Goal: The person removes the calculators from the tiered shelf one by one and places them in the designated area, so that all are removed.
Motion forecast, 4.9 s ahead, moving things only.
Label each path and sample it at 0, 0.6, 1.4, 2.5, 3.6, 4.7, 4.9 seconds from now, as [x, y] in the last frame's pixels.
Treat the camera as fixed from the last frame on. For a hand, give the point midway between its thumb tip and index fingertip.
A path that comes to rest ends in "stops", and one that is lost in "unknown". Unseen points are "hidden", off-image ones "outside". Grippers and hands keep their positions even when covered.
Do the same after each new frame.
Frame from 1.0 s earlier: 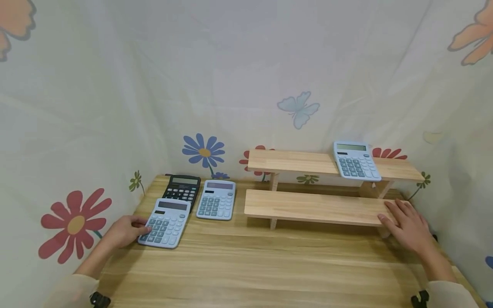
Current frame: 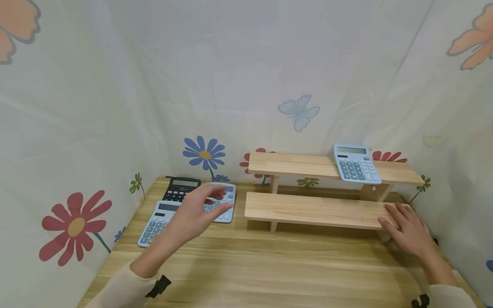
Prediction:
light blue calculator: [357, 163] [357, 163] [357, 163] [357, 163] [351, 173] [352, 175] [351, 177]
left hand: [226, 195] [298, 174] [332, 181] [339, 179] [332, 189] [337, 183] [341, 181]

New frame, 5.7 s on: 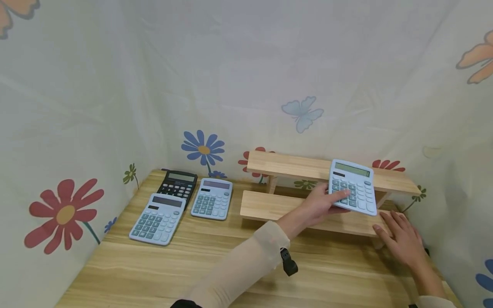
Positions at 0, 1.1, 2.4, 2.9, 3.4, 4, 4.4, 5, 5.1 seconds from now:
light blue calculator: [353, 187] [249, 188] [208, 222] [208, 224] [205, 225] [202, 226] [203, 228] stops
left hand: [341, 189] [240, 190] [201, 222] [200, 223] [195, 225] [184, 225] [186, 227] stops

